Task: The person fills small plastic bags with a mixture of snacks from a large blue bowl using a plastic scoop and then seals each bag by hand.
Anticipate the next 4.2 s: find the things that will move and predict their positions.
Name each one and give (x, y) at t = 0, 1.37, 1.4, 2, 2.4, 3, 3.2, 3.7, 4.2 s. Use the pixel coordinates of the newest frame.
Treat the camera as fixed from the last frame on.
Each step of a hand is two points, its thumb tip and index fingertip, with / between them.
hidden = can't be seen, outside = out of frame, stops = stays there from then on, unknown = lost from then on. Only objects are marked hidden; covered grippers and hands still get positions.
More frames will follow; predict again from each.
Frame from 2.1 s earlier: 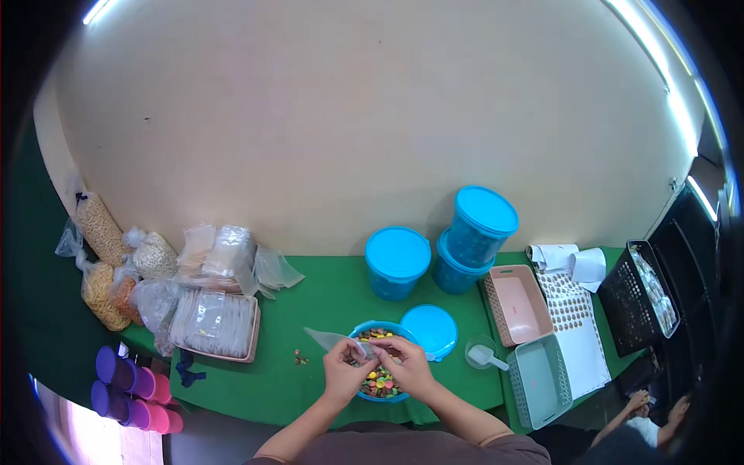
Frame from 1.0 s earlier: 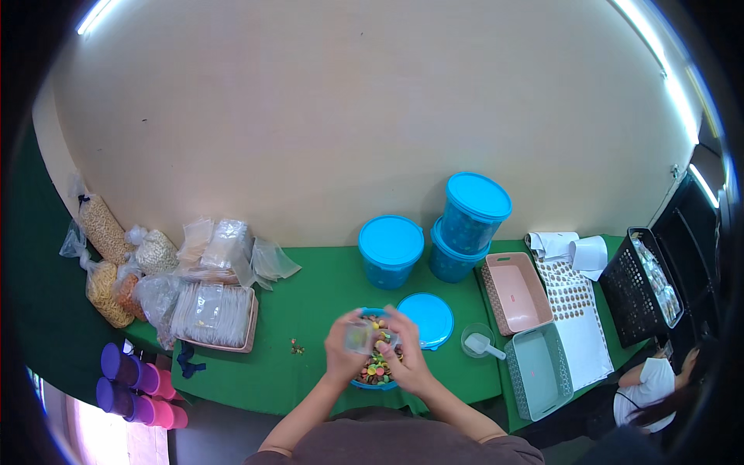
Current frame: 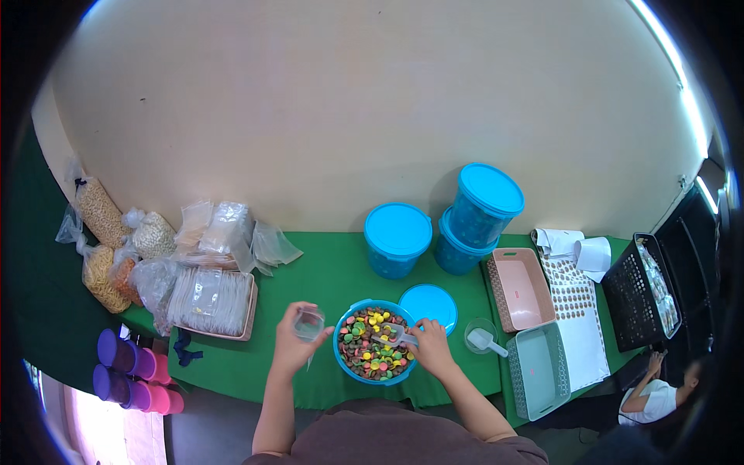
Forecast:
small clear zip bag: (308, 328) (325, 354) (325, 354) (323, 348) (329, 345) (352, 338) (355, 337) (362, 337) (347, 326)
clear plastic scoop: (395, 337) (376, 328) (376, 328) (380, 330) (397, 322) (396, 323) (395, 322) (393, 322) (401, 304)
left hand: (330, 329)/(310, 308) (359, 356)/(340, 334) (359, 356)/(341, 334) (357, 349)/(337, 326) (365, 352)/(353, 321) (387, 345)/(375, 318) (390, 344)/(375, 317) (394, 342)/(378, 316) (365, 325)/(347, 313)
right hand: (406, 346)/(411, 333) (396, 328)/(394, 327) (395, 330)/(393, 330) (393, 329)/(397, 332) (410, 318)/(412, 324) (406, 317)/(411, 315) (405, 314)/(412, 312) (403, 319)/(408, 314) (411, 302)/(417, 300)

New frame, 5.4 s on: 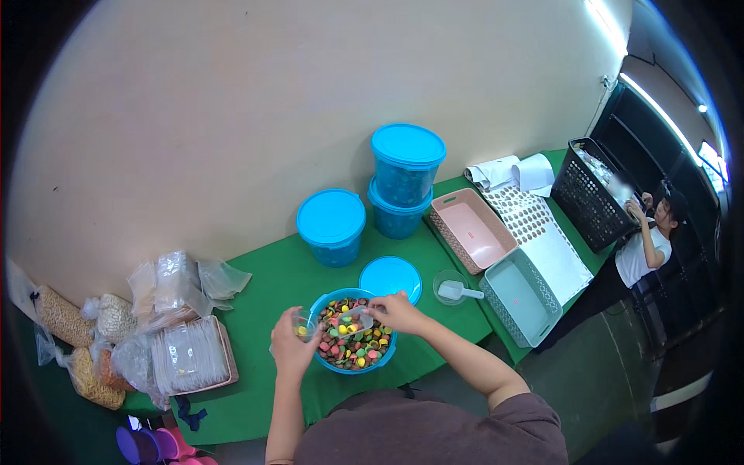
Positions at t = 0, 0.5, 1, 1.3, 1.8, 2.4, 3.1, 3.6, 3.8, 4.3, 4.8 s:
small clear zip bag: (301, 330) (331, 331) (330, 330) (329, 325) (309, 333) (353, 347) (436, 306) (496, 316) (501, 290) (505, 299) (494, 270)
clear plastic scoop: (360, 316) (360, 317) (361, 310) (368, 295) (355, 316) stops
left hand: (318, 328)/(298, 311) (358, 339)/(344, 310) (355, 337)/(341, 304) (344, 329)/(320, 295) (290, 319)/(283, 302) (336, 328)/(335, 327) (419, 323)/(409, 301) (453, 310)/(459, 308) (464, 297)/(465, 293) (462, 296)/(468, 295) (482, 302)/(467, 279)
right hand: (366, 312)/(370, 313) (367, 310)/(373, 304) (369, 306)/(378, 302) (380, 290)/(385, 298) (366, 316)/(366, 304) (353, 325)/(344, 322) (414, 315)/(423, 285) (477, 303)/(464, 305) (487, 289)/(475, 287) (491, 287)/(477, 291) (468, 288)/(472, 264)

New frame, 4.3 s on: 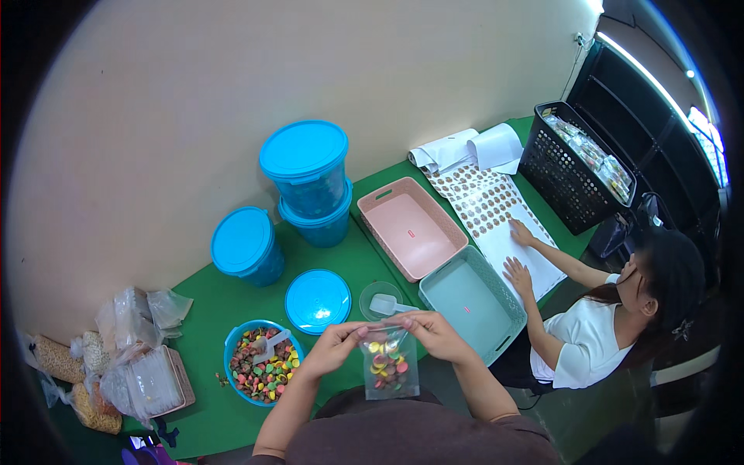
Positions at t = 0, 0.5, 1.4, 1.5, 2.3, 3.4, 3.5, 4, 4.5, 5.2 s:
small clear zip bag: (389, 362) (375, 324) (410, 286) (455, 278) (452, 311) hidden hidden hidden hidden hidden
small clear zip bag: hidden hidden hidden hidden hidden (168, 372) (161, 381) (218, 379) (266, 379) (265, 381)
left hand: (368, 332)/(380, 328) (392, 340)/(379, 308) (344, 320)/(340, 296) (321, 323)/(306, 296) (201, 375)/(187, 365) (190, 411)/(175, 407) (179, 406)/(159, 402) (220, 383)/(212, 380) (275, 378)/(261, 380) (292, 382)/(257, 369)
right hand: (403, 322)/(388, 325) (374, 323)/(379, 293) (419, 312)/(421, 290) (455, 293)/(463, 274) (359, 321)/(352, 307) (178, 377)/(174, 376) (170, 376)/(167, 373) (236, 373)/(235, 364) (276, 386)/(277, 378) (275, 384)/(281, 382)

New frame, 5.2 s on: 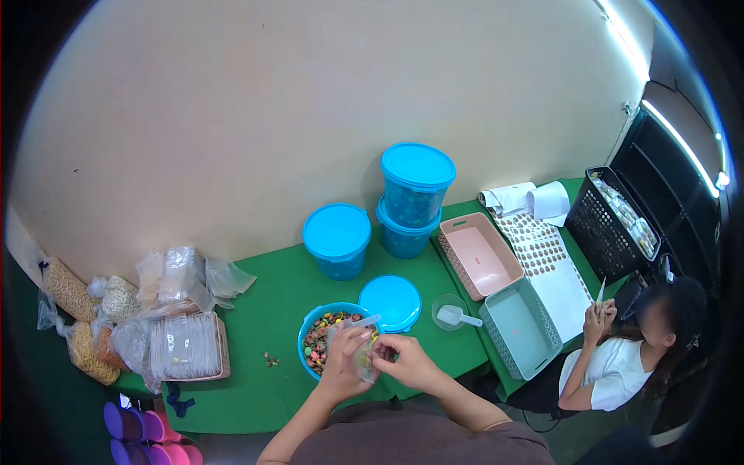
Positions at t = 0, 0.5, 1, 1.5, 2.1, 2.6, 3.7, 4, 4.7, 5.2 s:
clear plastic scoop: (352, 327) (352, 327) (352, 327) (346, 330) (354, 327) (357, 349) (367, 351) (354, 354) (345, 343) (359, 327)
small clear zip bag: (359, 353) (329, 346) (309, 350) (239, 359) (270, 360) (273, 362) (281, 362) (283, 360) (283, 359) (291, 359)
left hand: (380, 360)/(369, 334) (338, 342)/(290, 310) (289, 340)/(259, 301) (234, 355)/(195, 327) (292, 362)/(269, 336) (297, 364)/(275, 338) (304, 365)/(284, 340) (305, 365)/(286, 340) (305, 364)/(285, 339) (320, 356)/(301, 319)
right hand: (370, 358)/(374, 356) (367, 340)/(359, 341) (350, 351)/(340, 357) (361, 335)/(362, 321) (379, 329)/(370, 322) (376, 347)/(373, 347) (375, 353)/(386, 354) (361, 361)/(365, 348) (355, 338)/(352, 335) (372, 322)/(374, 326)

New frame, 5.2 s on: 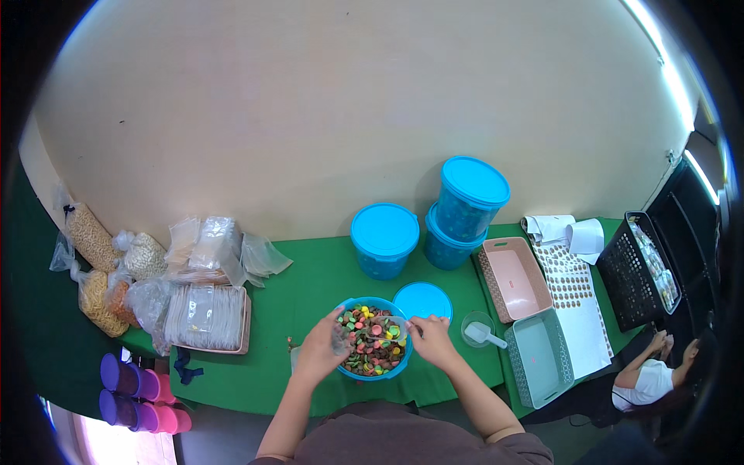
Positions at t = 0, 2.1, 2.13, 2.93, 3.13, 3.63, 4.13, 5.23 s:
small clear zip bag: (322, 348) (371, 343) (373, 344) (401, 328) (420, 333) (450, 358) (478, 342) (526, 358)
left hand: (352, 349)/(341, 310) (367, 318)/(363, 310) (367, 319)/(364, 313) (421, 353)/(407, 319) (419, 337)/(422, 332) (434, 326)/(449, 320) (469, 331)/(475, 327) (274, 333)/(266, 320)
right hand: (409, 326)/(409, 330) (375, 322)/(371, 318) (376, 323)/(372, 318) (410, 342)/(411, 317) (435, 323)/(439, 310) (472, 330)/(459, 328) (488, 323)/(493, 306) (513, 296)/(519, 288)

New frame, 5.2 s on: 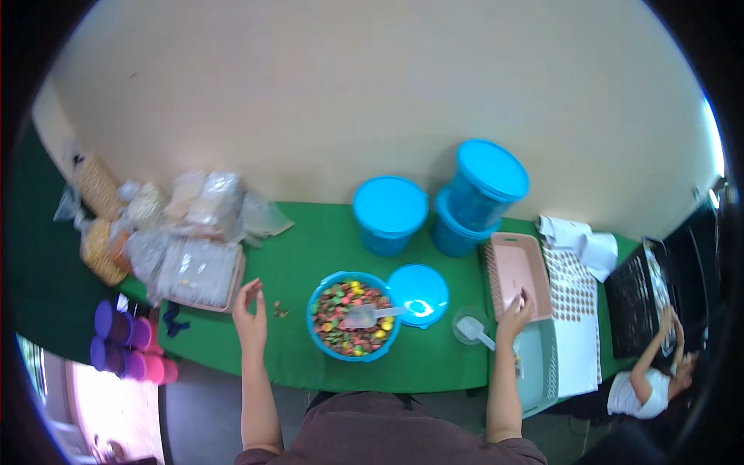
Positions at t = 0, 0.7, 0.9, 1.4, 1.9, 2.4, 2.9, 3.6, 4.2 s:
small clear zip bag: hidden hidden hidden (220, 289) (224, 282) (305, 271) (332, 275) (324, 317) (310, 315)
left hand: (261, 295)/(255, 281) (239, 299)/(235, 297) (235, 297)/(232, 295) (220, 289)/(221, 287) (214, 293)/(206, 289) (306, 308)/(303, 288) (337, 321)/(334, 306) (350, 320)/(335, 301) (265, 297)/(262, 273)
right hand: (517, 297)/(525, 290) (257, 291)/(252, 272) (257, 290)/(251, 273) (262, 293)/(257, 277) (230, 327)/(219, 294) (309, 312)/(311, 304) (346, 315)/(355, 303) (357, 315)/(363, 294) (352, 326)/(345, 330)

